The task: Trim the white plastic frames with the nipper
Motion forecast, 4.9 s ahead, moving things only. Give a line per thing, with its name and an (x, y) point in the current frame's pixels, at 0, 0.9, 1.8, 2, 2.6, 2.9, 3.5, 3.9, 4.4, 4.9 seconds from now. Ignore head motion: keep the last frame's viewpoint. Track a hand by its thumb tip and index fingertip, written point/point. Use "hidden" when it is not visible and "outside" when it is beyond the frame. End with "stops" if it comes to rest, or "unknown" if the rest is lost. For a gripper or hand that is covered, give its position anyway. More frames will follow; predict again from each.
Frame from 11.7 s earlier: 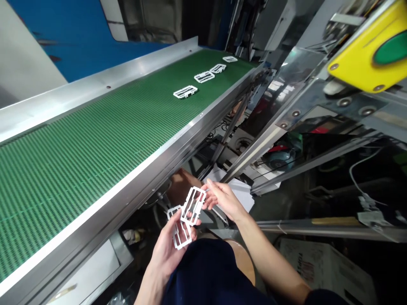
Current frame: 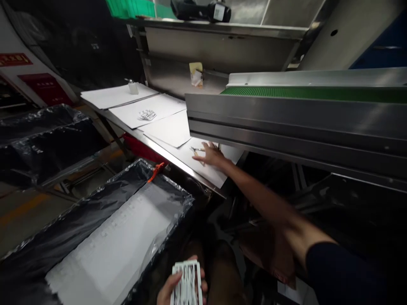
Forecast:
stack of white plastic frames: (187, 284) (173, 298) outside outside outside outside outside outside outside outside
nipper with beige handles: (200, 150) (211, 186) outside outside outside outside outside outside outside outside
left hand: (183, 267)/(195, 258) (170, 275)/(181, 260) (185, 297)/(192, 285) outside outside outside outside outside outside outside
right hand: (195, 159)/(203, 144) (220, 187)/(203, 193) outside outside outside outside outside outside outside outside

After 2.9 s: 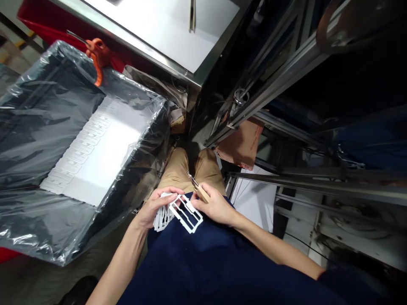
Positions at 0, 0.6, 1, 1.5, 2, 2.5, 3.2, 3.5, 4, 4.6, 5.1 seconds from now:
stack of white plastic frames: (163, 214) (161, 208) (161, 208) (162, 209) (155, 212) (161, 209) (168, 203) (168, 202) (174, 204) (173, 208) (176, 201)
nipper with beige handles: (199, 190) (198, 182) (200, 179) (198, 181) (197, 182) (196, 188) (207, 200) (207, 199) (210, 200) (199, 199) (202, 200)
white plastic frame: (186, 213) (188, 206) (187, 204) (188, 204) (189, 207) (189, 213) (191, 223) (190, 223) (191, 227) (193, 222) (195, 223)
left hand: (178, 196)/(182, 193) (179, 191)/(178, 195) (181, 189)/(177, 193) (182, 187)/(178, 193) (178, 192)/(174, 195) (180, 194)/(178, 200) (187, 201)/(183, 207) (187, 198)/(182, 207) (193, 200)/(188, 209) (195, 195)/(193, 202) (195, 203)/(195, 207)
right hand: (194, 203)/(195, 197) (192, 199)/(196, 189) (191, 195)/(197, 187) (191, 201)/(195, 188) (192, 201)/(194, 190) (191, 209)/(191, 197) (225, 203)/(210, 192) (227, 202)/(211, 191) (227, 201)/(220, 195) (189, 232)/(197, 204) (189, 234)/(193, 206)

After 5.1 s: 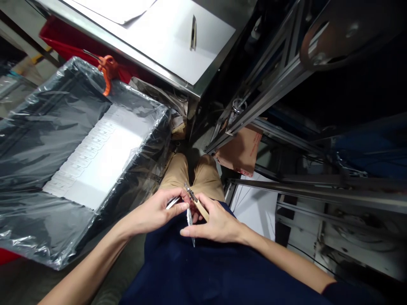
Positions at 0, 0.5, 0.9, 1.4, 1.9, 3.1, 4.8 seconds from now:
stack of white plastic frames: (173, 203) (173, 205) (174, 208) (176, 209) (175, 213) (180, 215) (169, 216)
nipper with beige handles: (198, 203) (207, 203) (209, 206) (210, 208) (212, 209) (214, 208) hidden
white plastic frame: (191, 225) (190, 227) (191, 231) (191, 232) (192, 232) (195, 236) hidden
left hand: (190, 205)/(191, 209) (190, 204)/(187, 211) (189, 208)/(181, 216) (189, 209)/(184, 217) (187, 208)/(185, 216) (194, 211)/(189, 219) (170, 193)/(179, 191)
right hand: (184, 236)/(190, 209) (203, 220)/(202, 203) (219, 213)/(219, 202) (222, 212)/(225, 203) (222, 216)/(225, 208) (232, 208)/(232, 204) unknown

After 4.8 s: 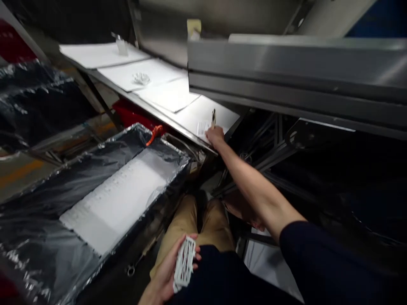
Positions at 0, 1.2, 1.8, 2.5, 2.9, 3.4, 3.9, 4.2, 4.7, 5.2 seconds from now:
stack of white plastic frames: (184, 263) (183, 249) (183, 225) (180, 221) (181, 224) (187, 246) (190, 245) (192, 246) (193, 247) (194, 250)
nipper with beige handles: hidden (232, 200) (222, 211) (219, 216) (216, 218) (213, 243) (220, 252) (221, 252) (222, 249) (229, 226)
white plastic frame: hidden (208, 222) (203, 224) (207, 233) (205, 238) (203, 266) (205, 268) stops
left hand: (189, 236)/(195, 235) (197, 226)/(195, 237) (199, 219)/(197, 225) (196, 221)/(193, 226) (196, 222)/(192, 229) (203, 242)/(200, 252) (205, 241)/(201, 253) (207, 242)/(202, 254) (208, 244)/(202, 254) (210, 249)/(207, 255)

